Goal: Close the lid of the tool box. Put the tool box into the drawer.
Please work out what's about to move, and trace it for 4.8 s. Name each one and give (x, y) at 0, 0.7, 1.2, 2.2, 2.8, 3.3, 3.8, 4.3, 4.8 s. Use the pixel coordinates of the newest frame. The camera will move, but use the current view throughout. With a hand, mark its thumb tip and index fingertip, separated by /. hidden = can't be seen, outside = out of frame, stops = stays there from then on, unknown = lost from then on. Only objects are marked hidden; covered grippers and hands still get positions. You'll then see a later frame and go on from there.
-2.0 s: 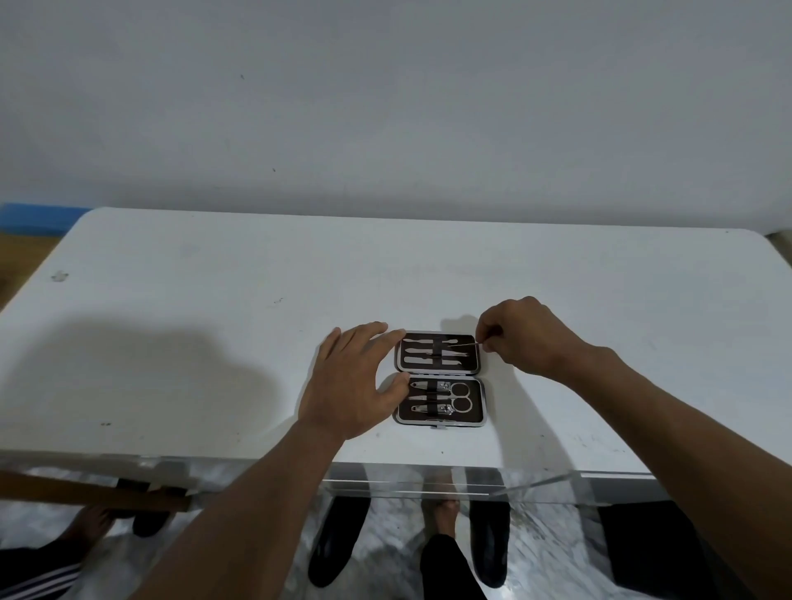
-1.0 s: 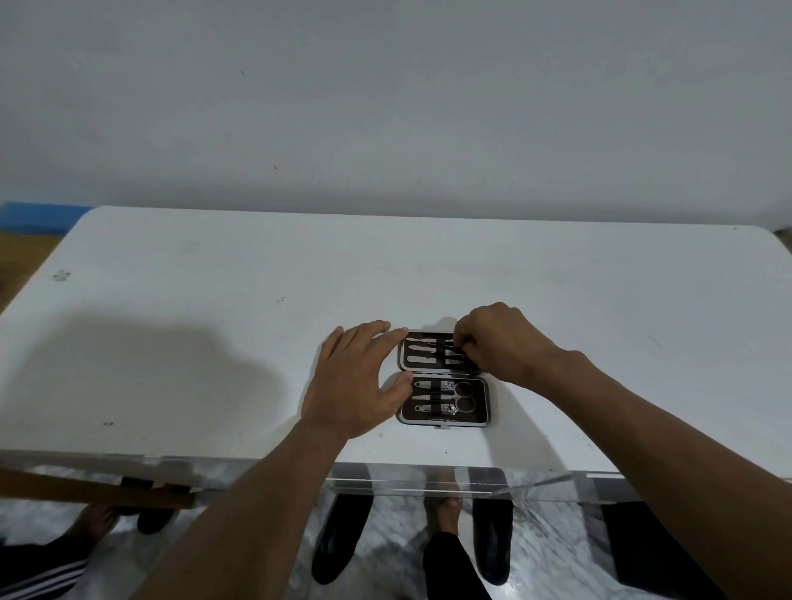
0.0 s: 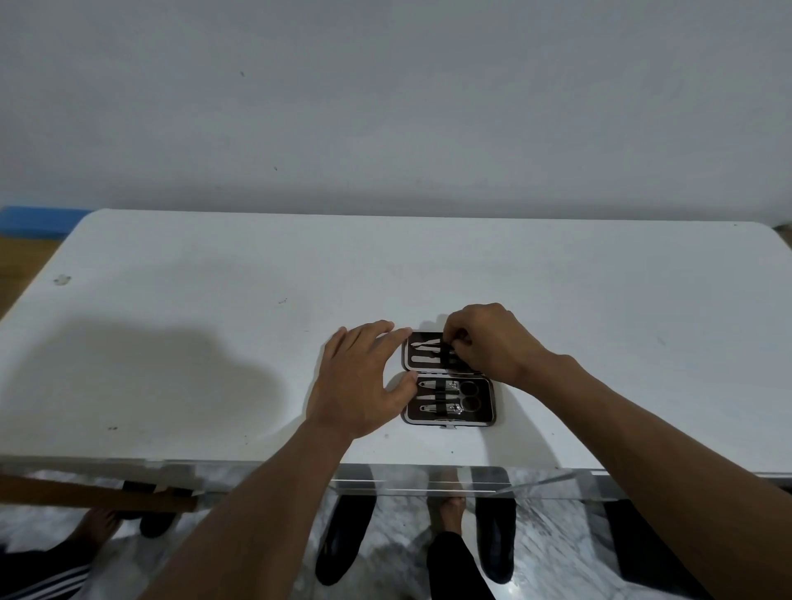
brown checkered manicure tool case: (448, 379) (447, 378) (447, 378) (449, 376) (452, 397) stops
left hand: (410, 371)/(405, 329) (410, 372)/(405, 328) (406, 364)/(393, 339) (397, 376)/(407, 357) (417, 392)/(416, 373) (417, 406)/(406, 373) (421, 409)/(408, 373) (419, 418)/(411, 411) (419, 417)/(404, 371)
right hand: (463, 335)/(448, 339) (495, 339)/(482, 338) (492, 396)/(489, 371) (483, 376)/(490, 338) (487, 391)/(484, 380) (480, 406)/(477, 394) (484, 408)/(479, 384) (481, 424)/(481, 382) (480, 422)/(487, 380)

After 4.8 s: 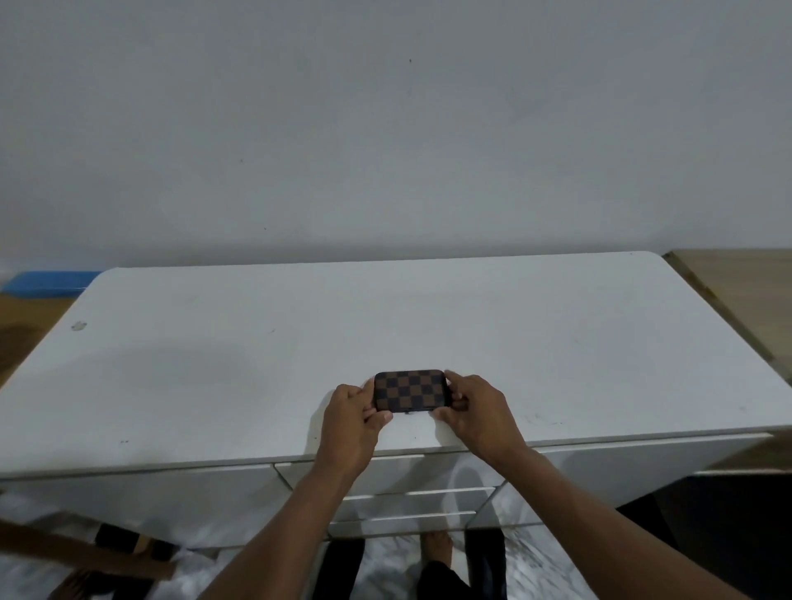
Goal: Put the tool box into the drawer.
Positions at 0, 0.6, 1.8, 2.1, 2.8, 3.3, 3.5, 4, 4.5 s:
brown checkered manicure tool case: (411, 391) (410, 390) (410, 390) (410, 390) (403, 390) (403, 389) (402, 391) (414, 461) (409, 534)
white cabinet drawer: (406, 474) (400, 471) (412, 562) (412, 562) (407, 567) stops
left hand: (386, 409)/(373, 374) (374, 516)/(352, 464) outside outside (359, 448)/(346, 407) (357, 442)/(352, 397) (355, 443)/(350, 398) (358, 443)/(351, 402) (355, 448)/(352, 409)
right hand: (435, 407)/(438, 374) (424, 500)/(444, 440) outside outside (412, 411)/(421, 379) (409, 411)/(416, 380) (413, 418)/(419, 388) (433, 487)/(437, 451) (432, 549)/(428, 508)

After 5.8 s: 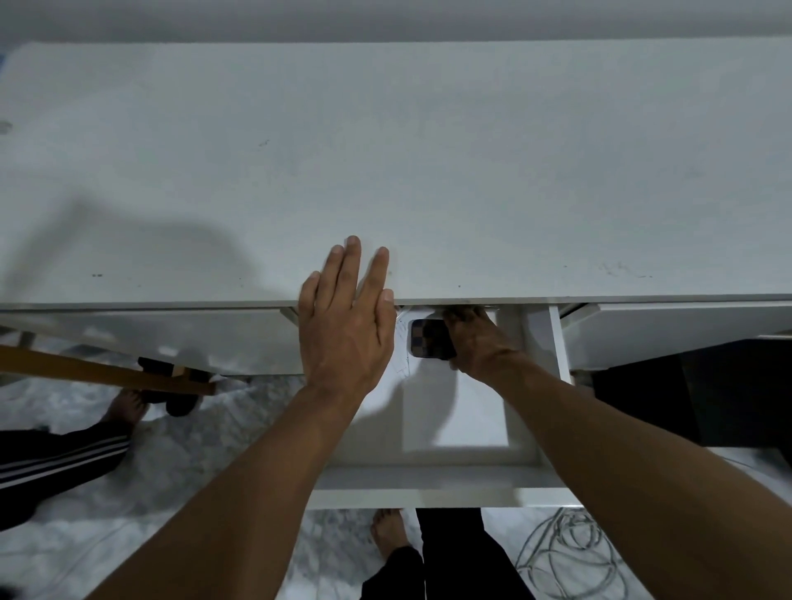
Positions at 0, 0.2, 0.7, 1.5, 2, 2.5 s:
brown checkered manicure tool case: (434, 339) (439, 345) (448, 442) (448, 442) (448, 442) hidden
white cabinet drawer: (431, 418) (431, 418) (431, 418) (444, 433) (441, 388) (437, 343)
left hand: (378, 289)/(374, 252) (380, 293)/(376, 254) (408, 441)/(403, 387) (367, 588)/(359, 507) (361, 490)/(364, 420) (363, 392)/(367, 320)
right hand: (456, 361)/(447, 315) (463, 366)/(459, 325) (466, 451)/(483, 401) (501, 564)/(522, 493) (494, 481)/(515, 417) (489, 387)/(511, 322)

